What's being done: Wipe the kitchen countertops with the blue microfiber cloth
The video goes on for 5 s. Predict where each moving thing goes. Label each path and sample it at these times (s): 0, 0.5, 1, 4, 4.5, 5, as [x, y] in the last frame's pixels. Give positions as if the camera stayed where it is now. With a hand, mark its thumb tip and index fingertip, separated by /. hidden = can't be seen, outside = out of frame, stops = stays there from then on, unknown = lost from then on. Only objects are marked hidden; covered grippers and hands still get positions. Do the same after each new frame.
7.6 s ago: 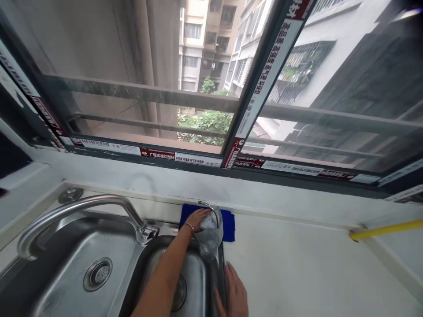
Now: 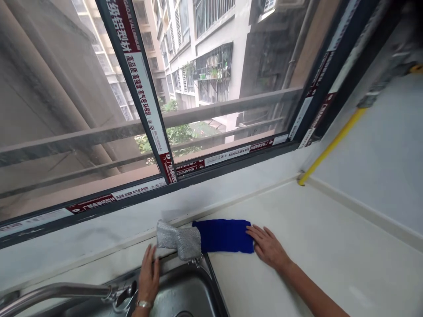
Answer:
blue microfiber cloth: [223, 236] [235, 235] [295, 288] outside outside outside
right hand: [258, 244]/[246, 233] [222, 239]/[210, 226] [275, 288]/[261, 262] unknown

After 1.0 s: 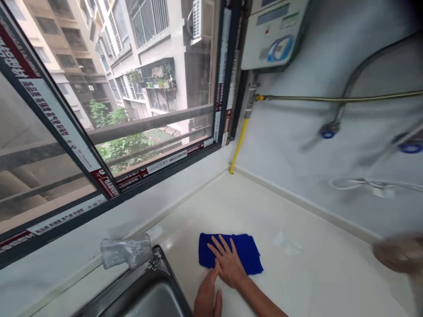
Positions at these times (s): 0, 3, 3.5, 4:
blue microfiber cloth: [230, 253] [356, 305] [352, 254] [343, 225]
left hand: [216, 293]/[218, 271] outside/[372, 295] [370, 271]/[368, 250] [366, 241]/[357, 225]

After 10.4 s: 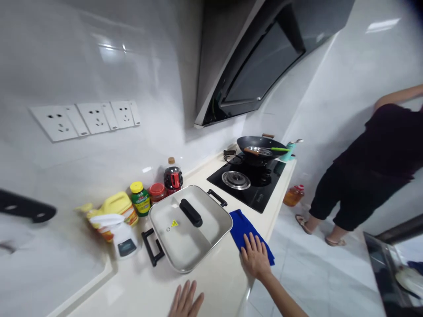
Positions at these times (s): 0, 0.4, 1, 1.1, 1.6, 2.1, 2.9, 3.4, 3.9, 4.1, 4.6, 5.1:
blue microfiber cloth: [250, 236] [218, 302] outside outside outside [142, 289] outside hidden outside hidden hidden outside
left hand: outside/[204, 296] outside outside outside outside outside/[131, 297] unknown
right hand: [243, 249]/[245, 234] outside/[217, 309] outside outside outside [150, 298]/[147, 277] outside unknown

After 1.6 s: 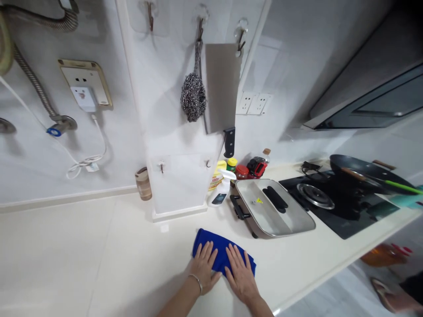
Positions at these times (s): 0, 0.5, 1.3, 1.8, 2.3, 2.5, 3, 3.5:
blue microfiber cloth: [223, 254] [223, 225] outside outside outside outside outside [113, 275]
left hand: [220, 276]/[217, 250] [225, 245]/[217, 225] outside outside outside outside outside [114, 280]/[102, 264]
right hand: [226, 267]/[226, 248] [226, 234]/[223, 221] outside/[125, 304] outside outside outside outside [118, 286]/[106, 275]

